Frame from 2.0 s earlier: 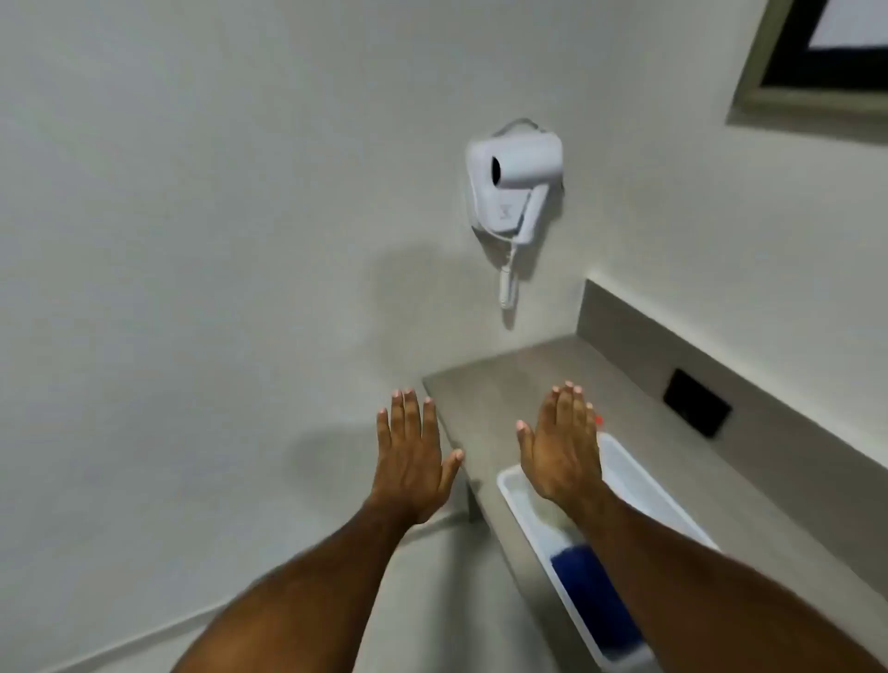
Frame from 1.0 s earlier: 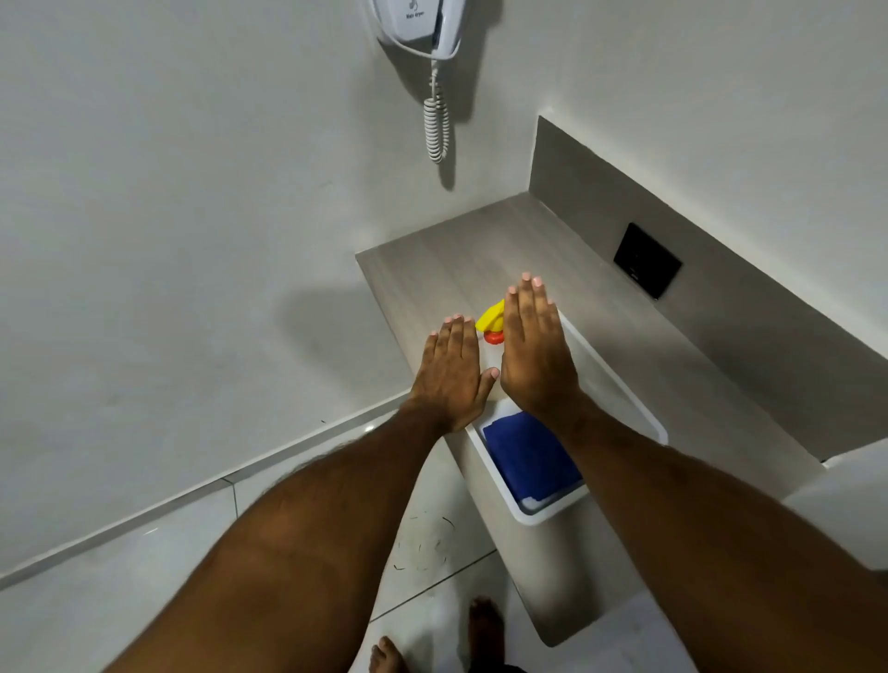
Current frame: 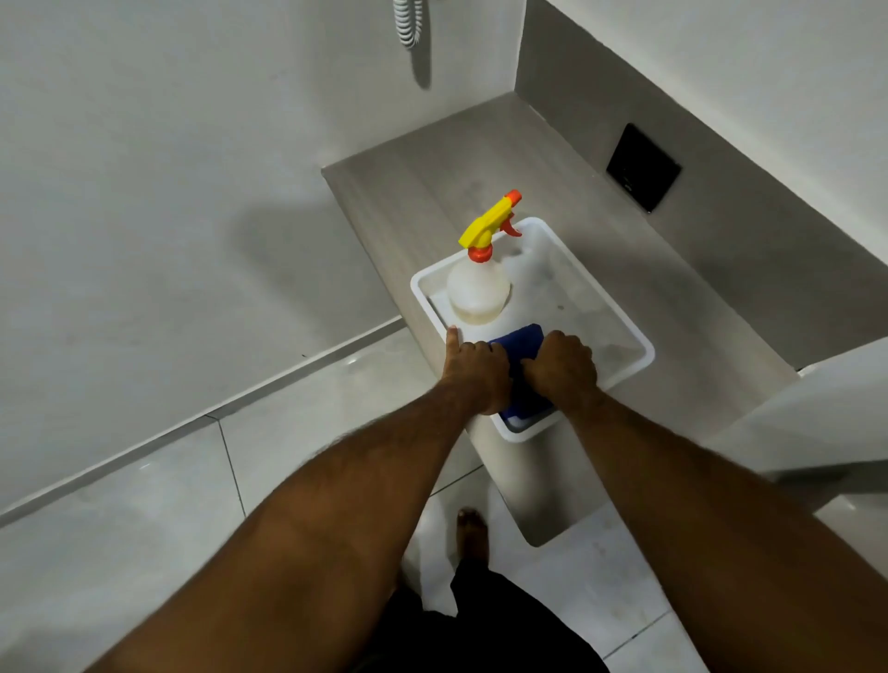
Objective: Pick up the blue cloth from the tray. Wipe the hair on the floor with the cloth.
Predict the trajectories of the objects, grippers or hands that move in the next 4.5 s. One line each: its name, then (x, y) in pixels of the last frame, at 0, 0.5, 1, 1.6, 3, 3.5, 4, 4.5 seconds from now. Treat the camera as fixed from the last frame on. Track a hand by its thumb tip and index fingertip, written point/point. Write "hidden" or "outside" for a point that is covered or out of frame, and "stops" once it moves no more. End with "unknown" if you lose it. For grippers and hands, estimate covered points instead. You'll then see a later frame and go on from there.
blue cloth: (520, 369) (440, 333) (353, 420) (406, 484) (367, 493) (384, 489) (384, 478) (386, 480)
left hand: (508, 379)/(496, 373) (422, 340)/(414, 303) (316, 433)/(298, 409) (375, 520)/(354, 490) (363, 519)/(320, 487) (365, 518)/(325, 478) (374, 508)/(347, 458) (375, 507)/(347, 458)
right hand: (527, 363)/(547, 354) (416, 332)/(433, 305) (342, 413)/(347, 395) (405, 480)/(406, 473) (377, 500)/(356, 486) (390, 497)/(373, 481) (386, 491)/(374, 469) (382, 493)/(378, 467)

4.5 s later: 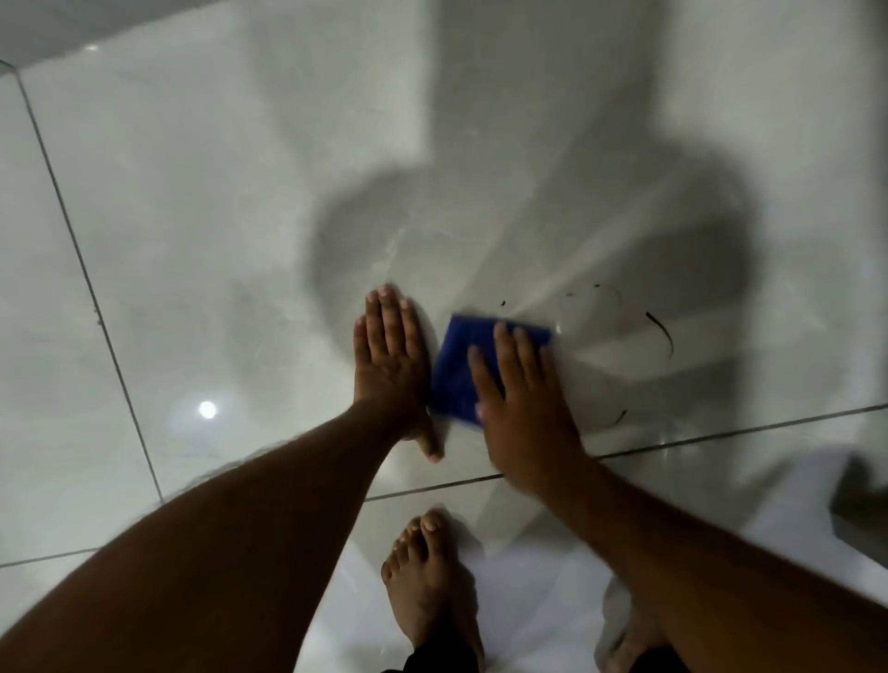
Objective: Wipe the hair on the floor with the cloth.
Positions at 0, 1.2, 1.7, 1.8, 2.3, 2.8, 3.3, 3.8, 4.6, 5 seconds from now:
blue cloth: (484, 369) (499, 264) (524, 251) (535, 311) (584, 384) (552, 416) (561, 339) (618, 290) (473, 378) (553, 390)
left hand: (456, 456)/(397, 298) (457, 459)/(400, 297) (458, 459)/(400, 297) (458, 458)/(401, 296) (459, 468)/(399, 299) (463, 471)/(402, 298) (465, 470)/(405, 297) (462, 468)/(399, 300) (428, 449)/(357, 299) (430, 453)/(356, 300)
right hand: (478, 416)/(481, 345) (487, 311)/(514, 237) (476, 281)/(521, 225) (495, 351)/(513, 290) (542, 404)/(569, 353) (536, 446)/(521, 393) (569, 377)/(541, 331) (588, 320)/(607, 263) (475, 415)/(441, 369) (529, 423)/(535, 362)

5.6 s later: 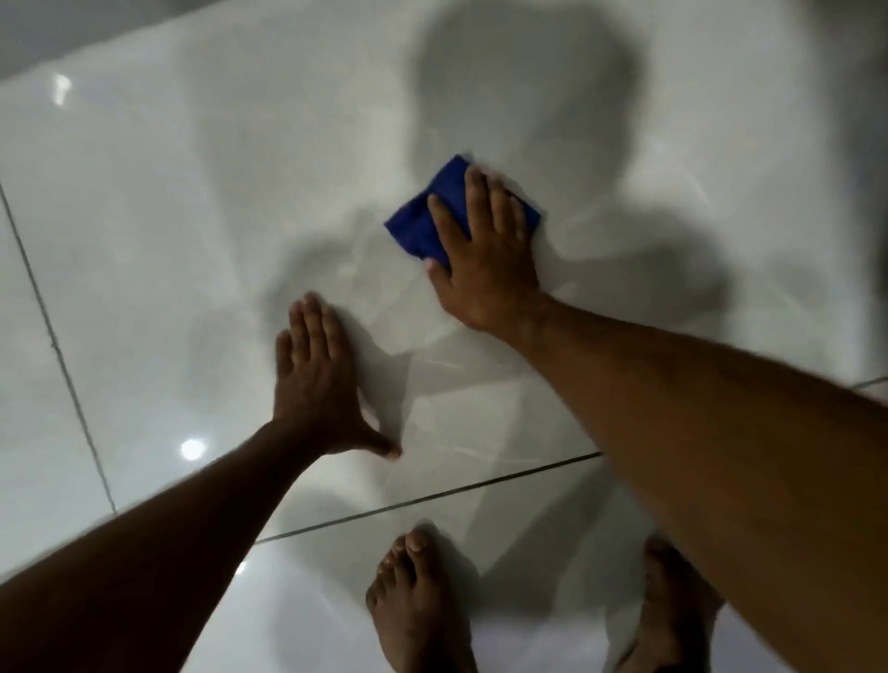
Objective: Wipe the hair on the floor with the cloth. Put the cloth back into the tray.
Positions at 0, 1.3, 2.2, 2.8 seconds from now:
blue cloth: (458, 221) (476, 465) hidden hidden
left hand: (408, 458)/(328, 304) (436, 467)/(425, 459) unknown
right hand: (437, 258)/(447, 195) (544, 564)/(575, 472) unknown

